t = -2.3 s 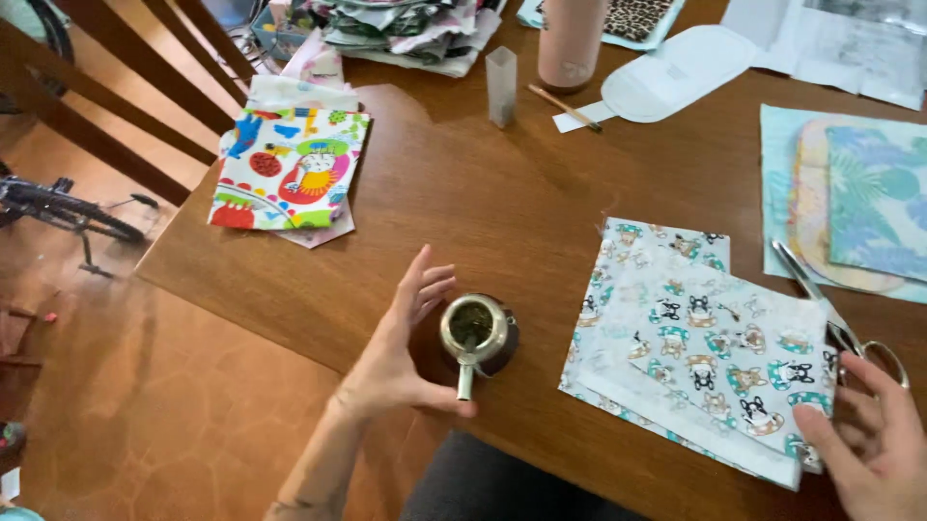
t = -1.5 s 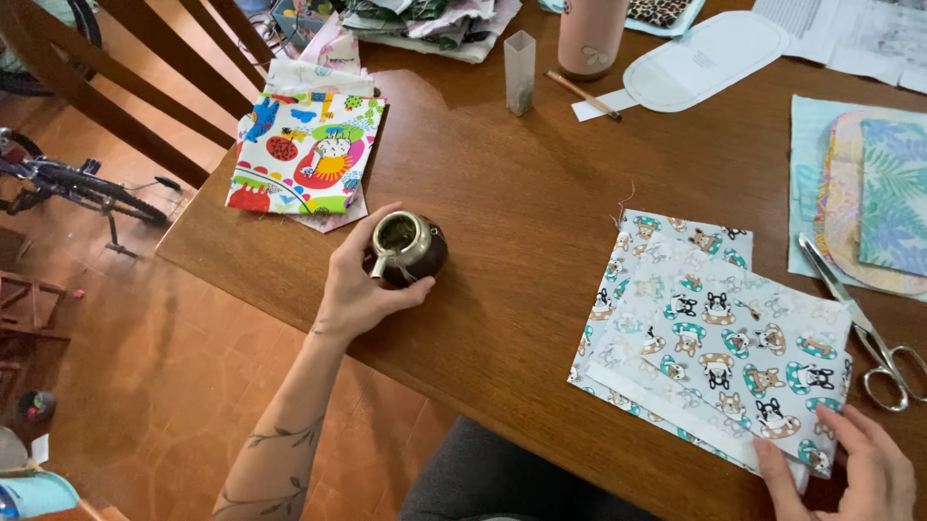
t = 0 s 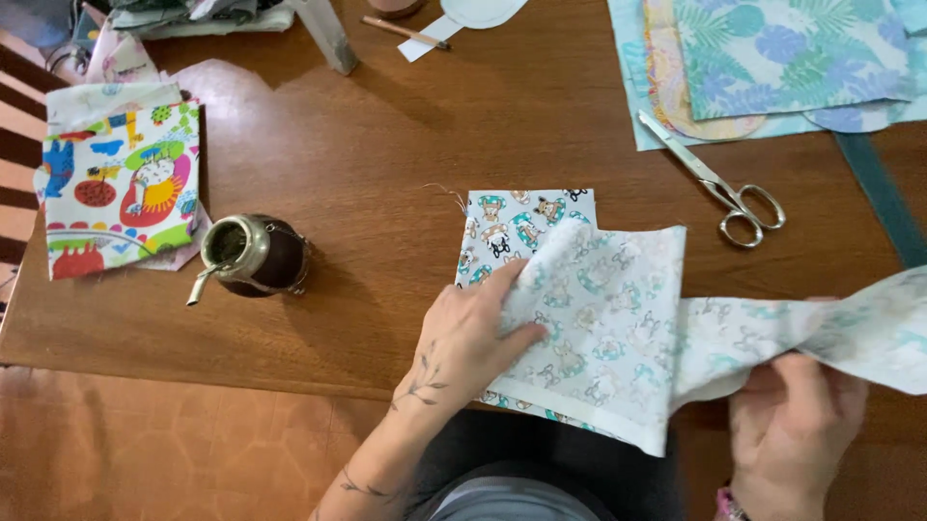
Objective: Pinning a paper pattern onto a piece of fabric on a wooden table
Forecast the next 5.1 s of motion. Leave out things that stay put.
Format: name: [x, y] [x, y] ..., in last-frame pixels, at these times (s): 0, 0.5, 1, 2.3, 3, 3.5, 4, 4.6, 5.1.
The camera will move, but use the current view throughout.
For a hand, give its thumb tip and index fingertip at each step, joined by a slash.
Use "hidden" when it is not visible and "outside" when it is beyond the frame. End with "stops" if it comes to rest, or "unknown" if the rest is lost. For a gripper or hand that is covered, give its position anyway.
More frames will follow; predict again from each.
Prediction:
dog-print fabric: [608, 321] [695, 282] [692, 291] [621, 290] [649, 305] [561, 244] [584, 283] [563, 291] [566, 293]
left hand: [543, 331]/[522, 265] [399, 260]/[405, 221] [486, 300]/[494, 239] [551, 425]/[556, 378] [576, 441]/[589, 390] [495, 361]/[409, 297] [414, 377]/[443, 362] [453, 388]/[442, 392] [443, 381]/[436, 389]

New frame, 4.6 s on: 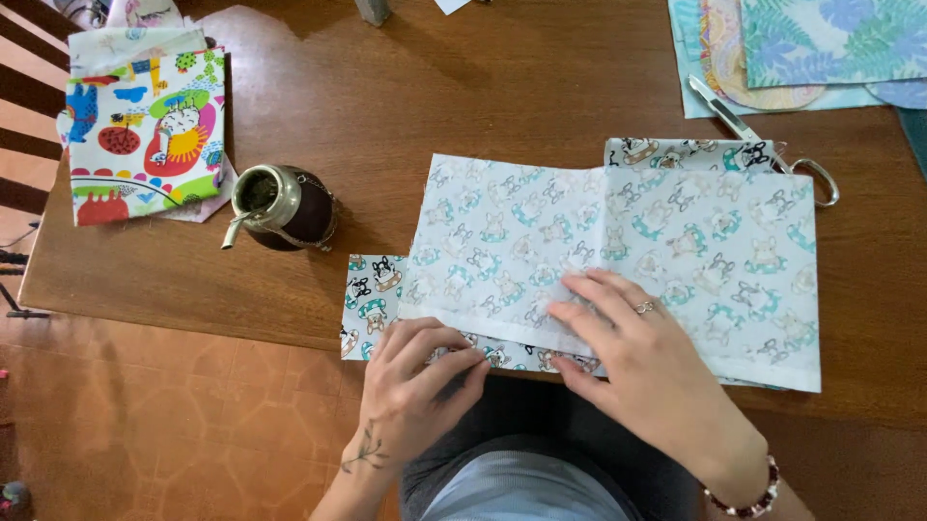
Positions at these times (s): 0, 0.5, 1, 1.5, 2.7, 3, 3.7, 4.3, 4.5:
dog-print fabric: [608, 260] [609, 264] [608, 295] [618, 297] [542, 265] [562, 276] [559, 270] [523, 233] [523, 233]
left hand: [487, 354]/[477, 357] [477, 347]/[469, 355] [397, 331]/[376, 363] [588, 370]/[564, 308] [481, 335]/[466, 272] [489, 349]/[469, 255] [499, 327]/[483, 260] [455, 318]/[437, 269] [328, 261]/[237, 281]
right hand: [554, 360]/[549, 307] [650, 301]/[614, 275] [856, 305]/[829, 277] [720, 359]/[718, 264] [640, 215]/[650, 155] [708, 253]/[689, 203] [643, 294]/[656, 226] [639, 321]/[663, 235] [644, 324]/[668, 238]

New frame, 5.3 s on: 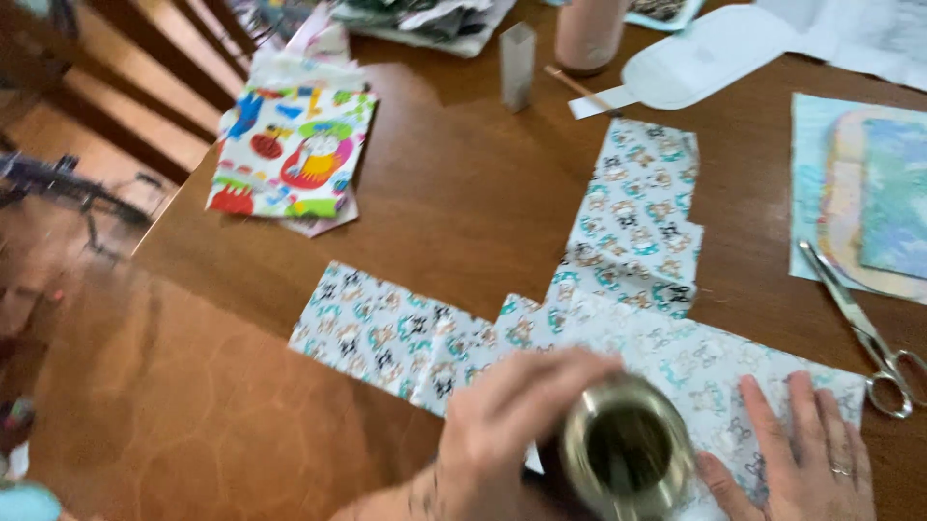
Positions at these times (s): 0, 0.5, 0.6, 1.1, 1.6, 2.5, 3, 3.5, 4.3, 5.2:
mate gourd with metal straw: [616, 446] [669, 462] [657, 442] [618, 381] [664, 431] [677, 520] [512, 360] [482, 216] [479, 201] [479, 201]
oval white paper pattern: [708, 55] [708, 55] [708, 55] [696, 40] [718, 203] [700, 419] [687, 421] [687, 421] [687, 421] [625, 240]
left hand: [637, 490]/[611, 362] [653, 446]/[667, 419] [638, 419]/[654, 399] [604, 360]/[620, 346] [644, 410]/[662, 406] [645, 499]/[662, 482] [552, 414]/[490, 294] [508, 251]/[463, 166] [530, 374]/[538, 339] [635, 370]/[625, 292]
right hand: [705, 464]/[752, 382] [689, 290]/[684, 257] [682, 200]/[670, 179] [671, 100]/[665, 56] [830, 265]/[830, 266] [795, 424]/[777, 421] unknown

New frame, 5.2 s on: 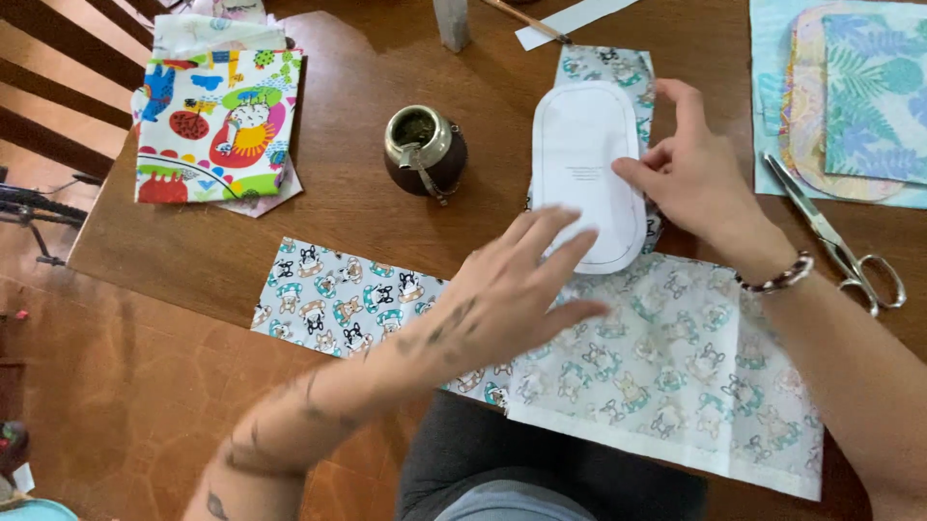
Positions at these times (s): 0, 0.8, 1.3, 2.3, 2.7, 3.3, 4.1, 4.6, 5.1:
oval white paper pattern: [588, 177] [607, 154] [598, 143] [597, 139] [599, 140] [598, 141] hidden hidden hidden
left hand: [608, 311]/[590, 232] [641, 282]/[617, 172] [638, 280]/[607, 175] [639, 288]/[608, 173] [640, 289]/[610, 173] [638, 290]/[609, 176] [367, 382]/[361, 367] [377, 394]/[364, 371] [376, 398]/[368, 383]
right hand: [617, 166]/[653, 89] [639, 143]/[641, 136] [645, 139]/[649, 121] [604, 147]/[615, 98] [618, 132]/[618, 89] [601, 165]/[584, 126] unknown

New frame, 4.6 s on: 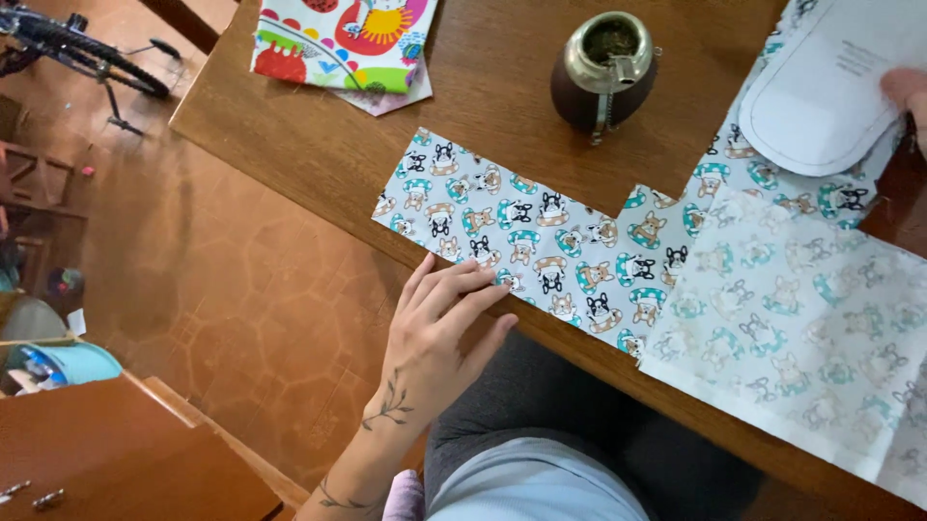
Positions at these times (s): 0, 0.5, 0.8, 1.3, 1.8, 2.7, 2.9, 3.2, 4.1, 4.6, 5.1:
dog-print fabric: [753, 289] [753, 289] [753, 289] [753, 289] [806, 340] [769, 346] [756, 343] [813, 333] stops
oval white paper pattern: hidden hidden [686, 263] [699, 281] [702, 285] [685, 272] [674, 270] [698, 270] [719, 291] [925, 385] [920, 383]
left hand: [514, 317]/[505, 290] [522, 320]/[518, 303] [575, 340]/[571, 334] [676, 337]/[696, 268] [693, 351]/[721, 251] [678, 340]/[702, 244] [665, 336]/[691, 241] [704, 340]/[732, 248] [763, 302]/[742, 281] outside [863, 476]/[901, 407]

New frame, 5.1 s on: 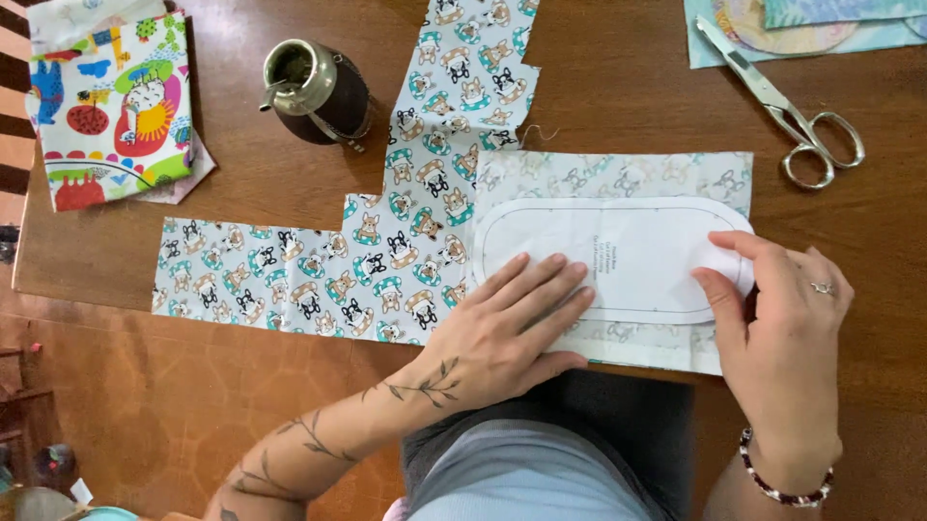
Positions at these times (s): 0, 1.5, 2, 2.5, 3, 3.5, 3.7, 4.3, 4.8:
left hand: [586, 361]/[590, 291] [540, 282]/[576, 248] [542, 275]/[572, 231] [535, 260]/[564, 228] [533, 267]/[562, 234] [534, 267]/[561, 234] [534, 266]/[564, 231] [528, 252]/[566, 235] [530, 241]/[557, 227]
right hand: [699, 274]/[721, 244] [735, 343]/[695, 286] [743, 338]/[701, 289] [755, 336]/[709, 298] [738, 336]/[711, 302] [641, 299]/[659, 260] [593, 283]/[646, 219] [613, 273]/[662, 226] [590, 284]/[655, 223]

